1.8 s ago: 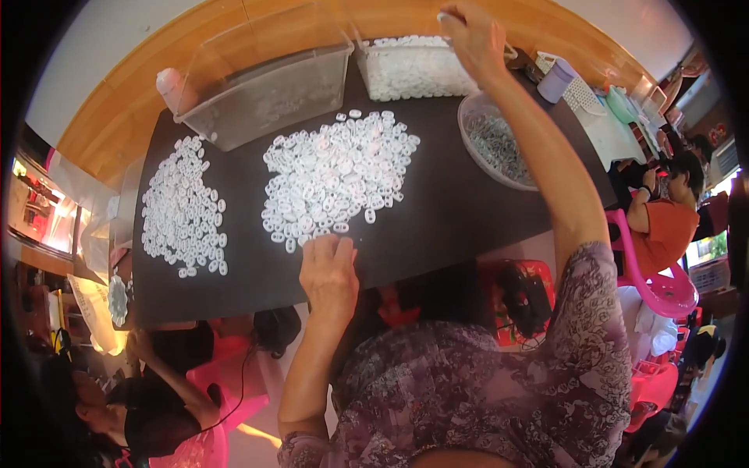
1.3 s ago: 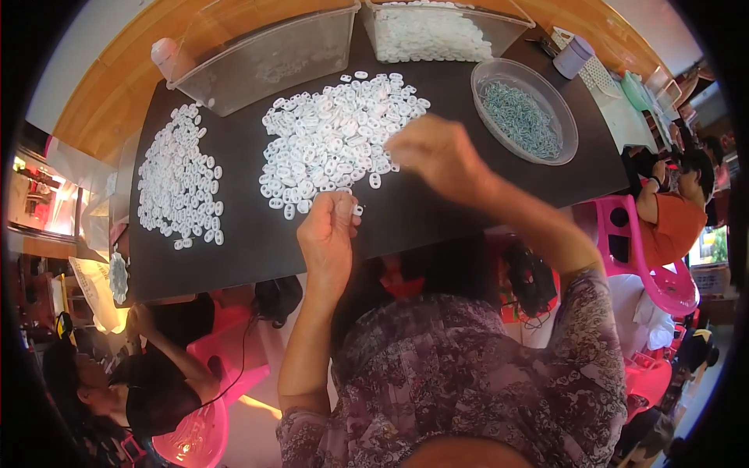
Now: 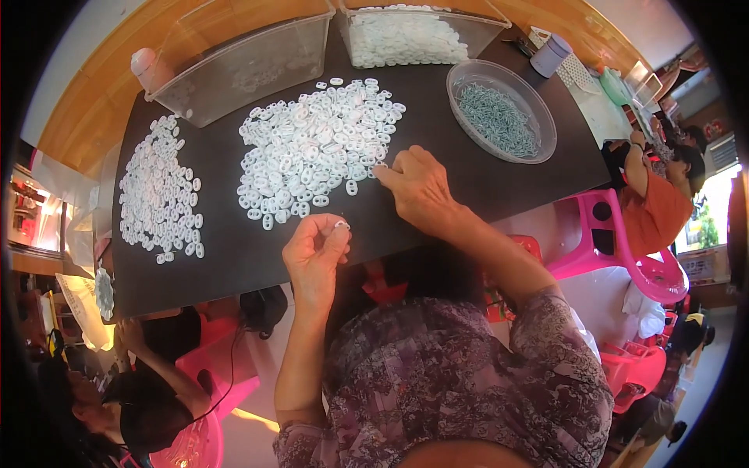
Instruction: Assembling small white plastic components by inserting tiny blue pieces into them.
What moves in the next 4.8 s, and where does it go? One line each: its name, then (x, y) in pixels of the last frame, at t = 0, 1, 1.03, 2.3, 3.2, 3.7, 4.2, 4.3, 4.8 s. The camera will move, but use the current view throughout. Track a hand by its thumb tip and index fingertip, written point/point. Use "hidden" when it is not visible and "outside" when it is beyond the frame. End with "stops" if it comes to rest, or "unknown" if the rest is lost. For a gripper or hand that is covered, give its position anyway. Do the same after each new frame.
tiny blue spring: hidden hidden hidden hidden hidden hidden hidden (373, 195) (350, 226)
right hand: (395, 179)/(382, 175) (484, 126)/(484, 126) (483, 126)/(484, 127) (445, 130)/(442, 125) (376, 184)/(373, 179) (379, 191)/(382, 187) (382, 189)/(386, 187) (380, 195)/(384, 192) (357, 232)/(356, 223)

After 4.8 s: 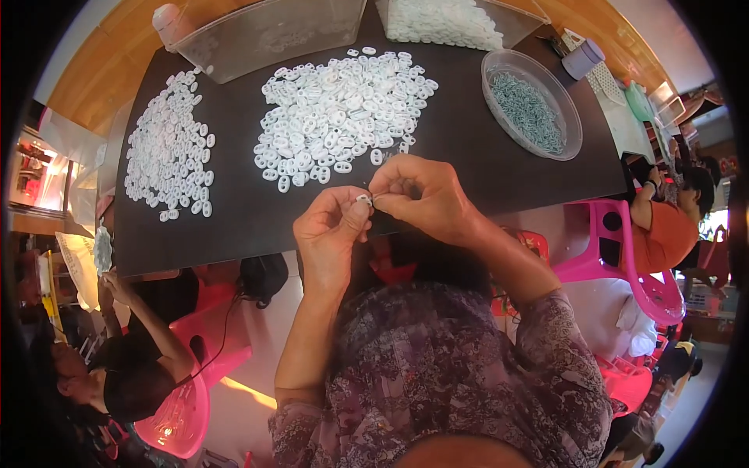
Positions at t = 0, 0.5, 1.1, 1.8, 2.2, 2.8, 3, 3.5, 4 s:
white oval plastic shell: (376, 157) (376, 157) (376, 157) (376, 157) (373, 155) (369, 153) (374, 172) (368, 181) (362, 185)
right hand: (379, 203)/(379, 193) (379, 207)/(377, 199) (373, 208)/(371, 196) (405, 170)/(400, 163) (394, 155)/(380, 156) (380, 158)/(377, 151) (381, 173)/(376, 163) (378, 179)/(371, 172) (372, 183)/(363, 178)

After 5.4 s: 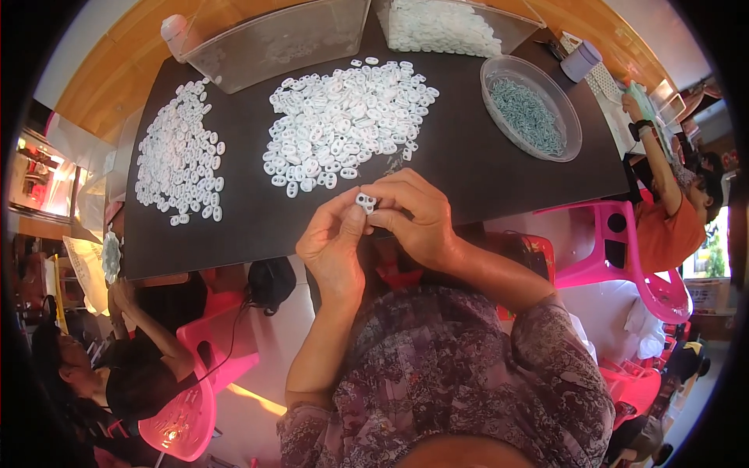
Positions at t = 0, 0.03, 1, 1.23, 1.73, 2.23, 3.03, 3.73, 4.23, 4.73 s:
small white plastic insert: (366, 208) (367, 208) (358, 214) (360, 214) (366, 218) (434, 88) hidden hidden hidden hidden
white oval plastic shell: (365, 201) (366, 201) (356, 207) (359, 207) (366, 215) (434, 86) hidden hidden hidden hidden
left hand: (359, 207)/(356, 189) (359, 207)/(356, 189) (347, 213)/(344, 199) (348, 214)/(348, 200) (355, 221)/(360, 211) (342, 200)/(342, 187) (355, 191)/(359, 182) (366, 176)/(363, 182) (325, 188)/(326, 179) (318, 194)/(322, 182)
right hand: (375, 215)/(370, 193) (375, 215)/(370, 193) (366, 218)/(364, 196) (366, 215)/(368, 195) (375, 217)/(374, 202) (440, 94)/(440, 82) (463, 5)/(461, 2) (380, 188)/(379, 175) (416, 180)/(417, 179) (422, 183)/(425, 181)

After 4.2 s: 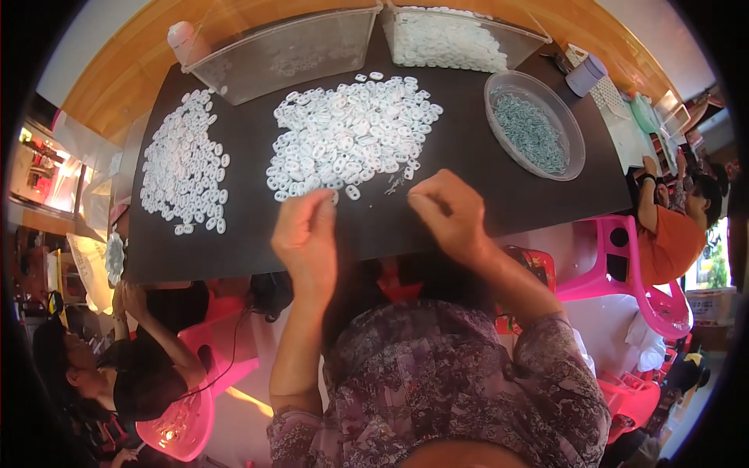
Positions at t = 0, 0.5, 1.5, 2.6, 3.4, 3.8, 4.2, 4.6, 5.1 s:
tiny blue spring: hidden (417, 201) (397, 206) (367, 226) (366, 230) (361, 233) (341, 228) (331, 227) (332, 227)
small white plastic insert: hidden hidden (350, 209) (357, 226) (359, 233) (357, 236) (334, 229) (325, 230) (325, 230)
white oval plastic shell: (352, 192) (352, 192) (352, 192) (352, 192) (352, 192) (352, 192) (352, 192) (357, 203) (356, 209)
left hand: (328, 205)/(328, 196) (320, 209)/(325, 198) (351, 212)/(345, 211) (359, 227)/(363, 221) (363, 235)/(361, 221) (361, 236)/(360, 225) (336, 232)/(333, 217) (324, 232)/(323, 219) (326, 232)/(324, 217)
right hand: (418, 199)/(419, 198) (424, 201)/(427, 200) (403, 209)/(404, 207) (378, 227)/(376, 226) (374, 233)/(373, 231) (371, 233)/(371, 236) (369, 201)/(365, 196) (368, 205)/(360, 202) (364, 209)/(356, 206)

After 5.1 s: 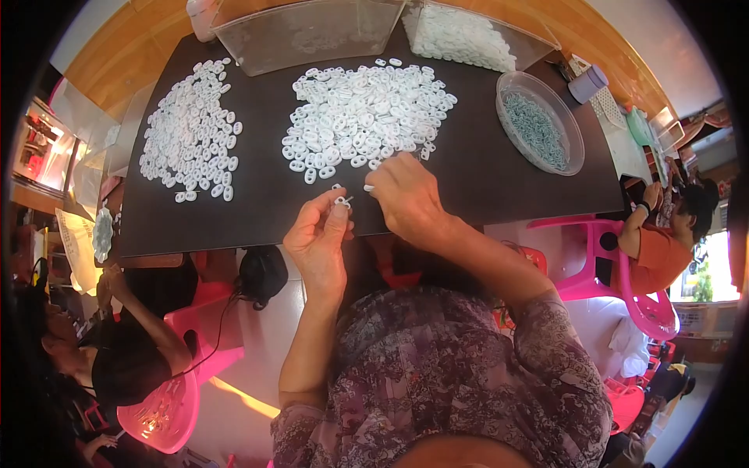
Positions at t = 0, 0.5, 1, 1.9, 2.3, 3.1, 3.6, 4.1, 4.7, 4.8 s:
tiny blue spring: (349, 199) (373, 195) (378, 197) hidden hidden hidden hidden hidden hidden hidden
small white plastic insert: (342, 202) (366, 200) (372, 202) (368, 203) (371, 204) (381, 206) (383, 206) stops
white oval plastic shell: (369, 187) (382, 182) (381, 188) (373, 196) (372, 198) (379, 200) (380, 198) (384, 202) stops
left hand: (343, 204)/(341, 189) (368, 202)/(366, 188) (374, 205)/(372, 193) (374, 206)/(364, 188) (374, 208)/(369, 187) (386, 212)/(378, 187) (379, 203)/(376, 183) (381, 206)/(378, 188) (373, 203)/(374, 193) (376, 204)/(377, 194)
right hand: (380, 186)/(373, 181) (393, 185)/(385, 176) (391, 188)/(384, 180) (386, 199)/(381, 192) (386, 201)/(380, 194) (393, 200)/(390, 194) (392, 214)/(393, 197) stops

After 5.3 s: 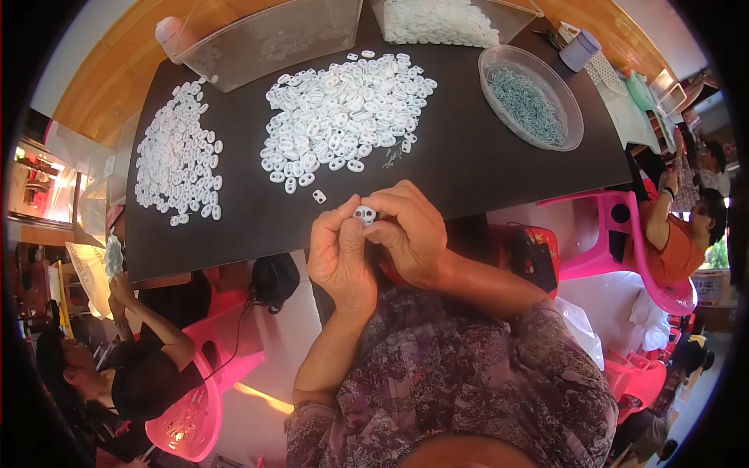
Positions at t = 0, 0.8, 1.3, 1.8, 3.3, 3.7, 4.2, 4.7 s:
small white plastic insert: (318, 197) (318, 197) hidden hidden (341, 200) stops
tiny blue spring: hidden hidden hidden hidden (388, 170) (382, 166) (397, 181) (397, 185)
left hand: (351, 219)/(352, 201) (353, 224)/(357, 208) (313, 214)/(321, 192) (317, 207)/(314, 205) (338, 198)/(338, 200) stops
right hand: (366, 226)/(371, 202) (368, 223)/(372, 211) (477, 21)/(476, 12) outside (399, 172)/(400, 168) (393, 168)/(399, 166) (402, 155)/(390, 150) (410, 178)/(404, 177)

